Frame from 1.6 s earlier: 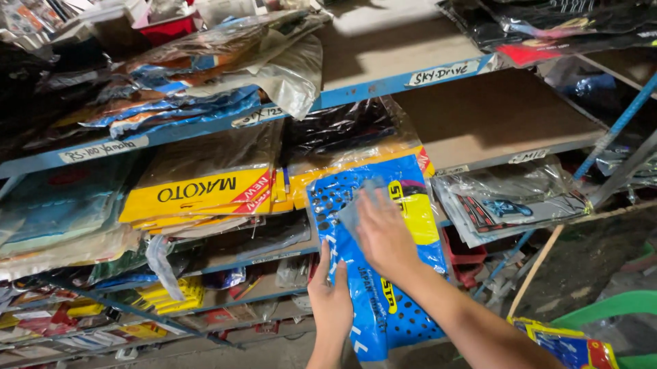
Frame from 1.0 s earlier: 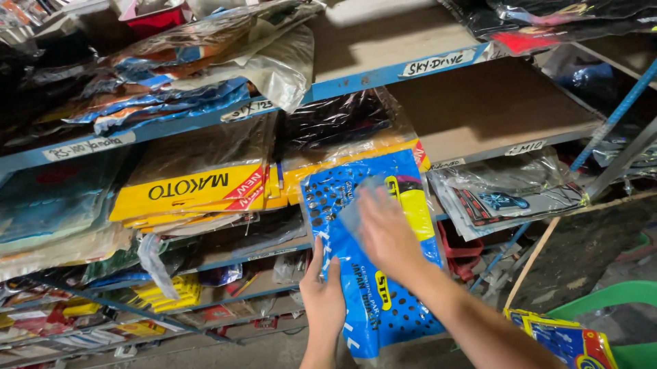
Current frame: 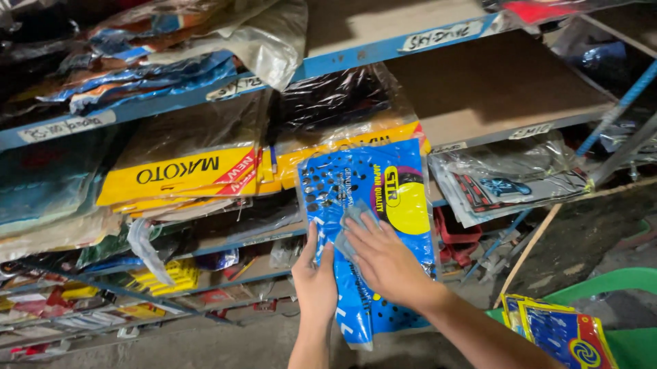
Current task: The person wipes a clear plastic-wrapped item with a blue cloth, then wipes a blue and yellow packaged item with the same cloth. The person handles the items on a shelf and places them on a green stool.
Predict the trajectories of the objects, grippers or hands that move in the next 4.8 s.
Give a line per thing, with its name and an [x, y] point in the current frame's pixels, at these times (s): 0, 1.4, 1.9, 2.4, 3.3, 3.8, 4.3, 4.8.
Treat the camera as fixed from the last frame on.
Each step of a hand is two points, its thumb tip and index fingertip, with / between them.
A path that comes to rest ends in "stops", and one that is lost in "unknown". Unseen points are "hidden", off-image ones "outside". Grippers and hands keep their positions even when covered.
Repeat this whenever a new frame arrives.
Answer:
light blue cloth: [355, 230] [397, 190] [325, 238] [387, 205] [368, 199] [342, 224] [352, 216] [386, 203]
left hand: [329, 249]/[315, 226] [337, 258]/[317, 227] [338, 261]/[341, 247] [336, 258]/[318, 229] [337, 256]/[320, 229] [336, 256]/[329, 229] [336, 256]/[319, 228] [337, 258]/[320, 229]
right hand: [357, 261]/[346, 231] [386, 205]/[395, 175] [331, 252]/[321, 223] [379, 220]/[381, 195] [362, 213]/[365, 184] [343, 239]/[329, 217] [347, 232]/[344, 200] [381, 212]/[383, 183]

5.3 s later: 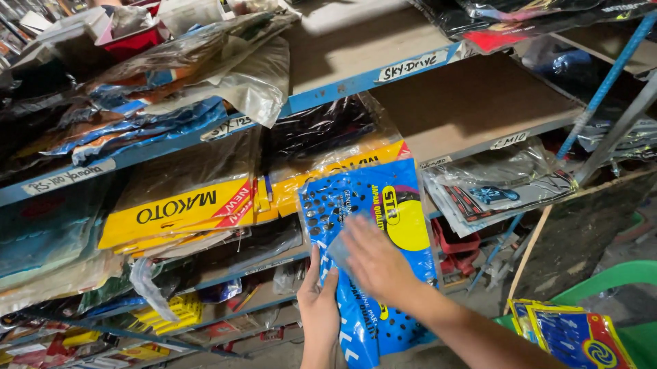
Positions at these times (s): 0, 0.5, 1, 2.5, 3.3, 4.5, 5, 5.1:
blue and yellow STR package: [372, 259] [374, 257] [373, 257] [375, 264] [369, 262] [360, 269] [353, 239] [350, 238]
light blue cloth: [348, 244] [340, 209] [351, 203] [328, 299] [317, 271] [335, 248] [332, 248] [338, 241]
left hand: [334, 275]/[318, 248] [339, 275]/[320, 248] [337, 271]/[319, 246] [327, 266]/[316, 244] [323, 265]/[316, 246] [320, 278]/[316, 254] [299, 256]/[295, 237] [301, 254]/[298, 238]
right hand: [347, 261]/[341, 230] [335, 223]/[337, 190] [352, 211]/[353, 183] [331, 315]/[317, 273] [323, 279]/[312, 244] [336, 270]/[332, 236] [336, 262]/[335, 231] [341, 257]/[339, 228]

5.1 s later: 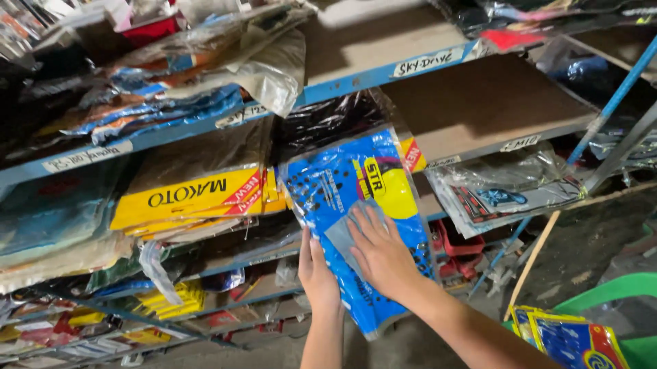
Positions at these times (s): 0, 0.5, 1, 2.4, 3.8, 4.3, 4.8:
blue and yellow STR package: [361, 231] [371, 227] [372, 231] [367, 230] [375, 231] stops
light blue cloth: [349, 233] [348, 213] [336, 238] [331, 198] [347, 243] [404, 205] [352, 251]
left hand: [312, 244]/[310, 229] [334, 247]/[314, 224] [330, 256]/[312, 227] [330, 249]/[312, 228] [334, 252]/[327, 225] stops
right hand: [352, 249]/[351, 220] [352, 233]/[347, 202] [343, 251]/[331, 224] [339, 213]/[331, 186] [348, 266]/[338, 237] [408, 219]/[399, 198] [362, 282]/[347, 264]

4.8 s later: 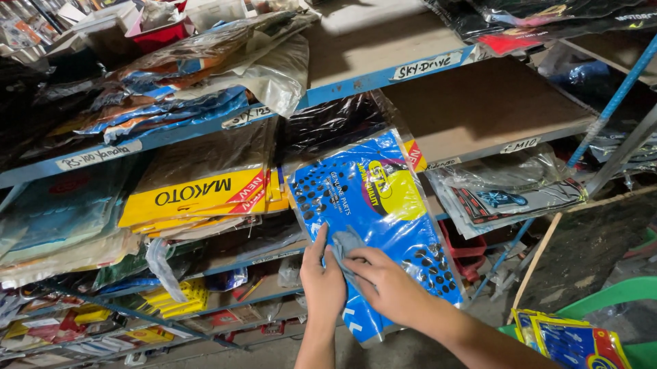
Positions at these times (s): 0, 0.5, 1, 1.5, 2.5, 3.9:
blue and yellow STR package: [373, 233] [371, 233] [375, 232] [369, 236] [372, 236] [519, 263]
light blue cloth: [349, 252] [386, 208] [356, 260] [401, 254] [355, 226] [593, 325]
left hand: [329, 252]/[326, 227] [332, 251]/[327, 228] [330, 250]/[324, 227] [331, 250]/[325, 227] [336, 246]/[327, 230] [477, 262]/[460, 227]
right hand: [358, 283]/[344, 265] [391, 227]/[382, 208] [355, 300]/[344, 279] [415, 286]/[397, 264] [364, 249]/[353, 229] [599, 294]/[593, 281]

